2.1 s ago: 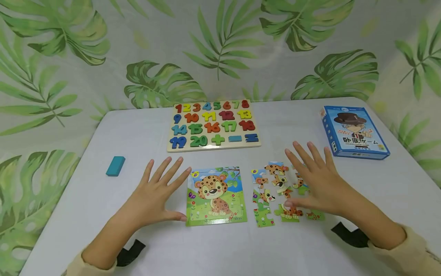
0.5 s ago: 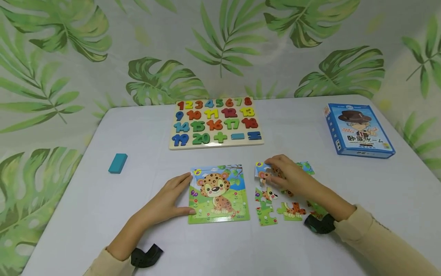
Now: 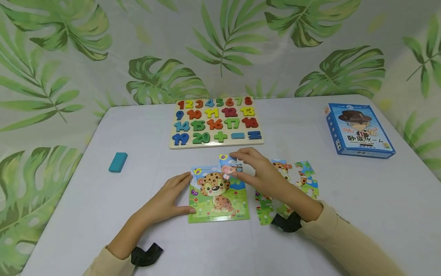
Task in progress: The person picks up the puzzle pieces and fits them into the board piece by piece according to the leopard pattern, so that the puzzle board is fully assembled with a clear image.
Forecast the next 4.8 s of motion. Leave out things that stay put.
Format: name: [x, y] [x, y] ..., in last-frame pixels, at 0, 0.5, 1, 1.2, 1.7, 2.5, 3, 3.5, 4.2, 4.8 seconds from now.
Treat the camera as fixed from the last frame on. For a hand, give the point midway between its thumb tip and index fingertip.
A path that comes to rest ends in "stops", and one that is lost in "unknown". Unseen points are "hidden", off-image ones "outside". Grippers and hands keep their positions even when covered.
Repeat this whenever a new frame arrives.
puzzle piece with yellow logo and leopard ear: [229, 163] [203, 177] stops
puzzle piece with spotted leopard forehead: [280, 166] [280, 166] [280, 166] [280, 166] [280, 166] [280, 166] [278, 166] [278, 163] [235, 165] [216, 173]
left hand: [198, 191] [198, 190] [198, 191] [198, 190] [201, 191] [201, 191] [201, 190] [201, 190] [202, 185] [207, 184]
right hand: [234, 166] [210, 175] [211, 178] [210, 176] [209, 178] [277, 159] [283, 162] [283, 163] [243, 166] [223, 174]

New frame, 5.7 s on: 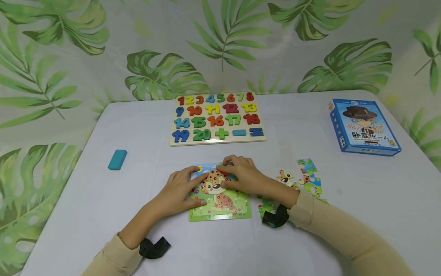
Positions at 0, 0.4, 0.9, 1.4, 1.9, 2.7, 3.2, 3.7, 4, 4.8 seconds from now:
puzzle piece with blue sky and leaves: [307, 166] [307, 166] [307, 166] [307, 166] [308, 165] [271, 164] [236, 172] stops
right hand: [221, 174] [236, 166] [296, 156] [312, 162] [312, 165] [277, 164] [241, 171] [237, 172] [235, 174] [269, 180]

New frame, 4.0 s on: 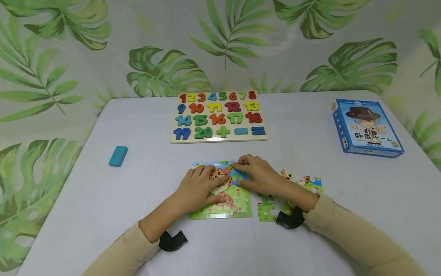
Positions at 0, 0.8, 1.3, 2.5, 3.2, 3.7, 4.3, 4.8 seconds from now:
puzzle piece with leopard cheek and grass: [267, 192] [267, 192] [269, 190] [249, 185] [206, 187] stops
left hand: [231, 186] [200, 182] [199, 192] unknown
right hand: [237, 173] [270, 180] [272, 188] [253, 188] [211, 188] [209, 187] [223, 183] [286, 172]

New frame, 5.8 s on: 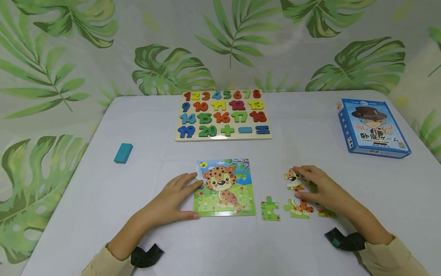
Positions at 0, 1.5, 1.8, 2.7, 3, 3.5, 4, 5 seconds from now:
puzzle piece with leopard nose and eye: [295, 179] [223, 183] stops
puzzle piece with ear edge, blue hill and grass: [316, 182] [316, 182] [316, 182] [316, 182] [316, 182] [316, 182] [316, 183] [257, 183]
right hand: [295, 180] [224, 184] [224, 185] [259, 175] [300, 170] [314, 176] [311, 182] [256, 185]

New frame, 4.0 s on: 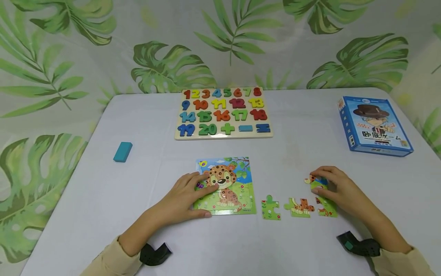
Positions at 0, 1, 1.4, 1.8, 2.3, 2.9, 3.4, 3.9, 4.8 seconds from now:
puzzle piece with ear edge, blue hill and grass: [318, 182] [258, 183] [239, 183] [238, 183] [248, 185] stops
green grass corner puzzle piece: [271, 209] [271, 209] [271, 209] [271, 209] [271, 209] [271, 209] [271, 207] [263, 206] [218, 201]
right hand: [312, 181] [256, 184] [236, 184] [234, 183] [245, 185] [271, 199] [270, 205] [264, 203] [219, 198]

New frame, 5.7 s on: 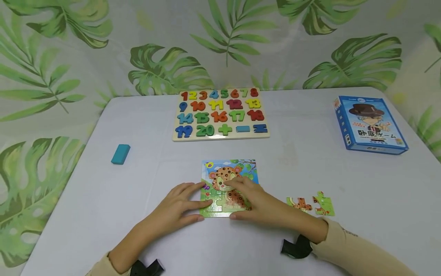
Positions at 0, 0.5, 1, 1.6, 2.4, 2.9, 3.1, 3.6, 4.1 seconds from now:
puzzle piece with leopard paws: [299, 204] [299, 204] [299, 204] [297, 206] [237, 203] [232, 202] stops
right hand: [229, 198] [290, 190] [297, 199] [295, 207] [238, 203] [230, 204] [231, 204] [233, 201] [272, 187]

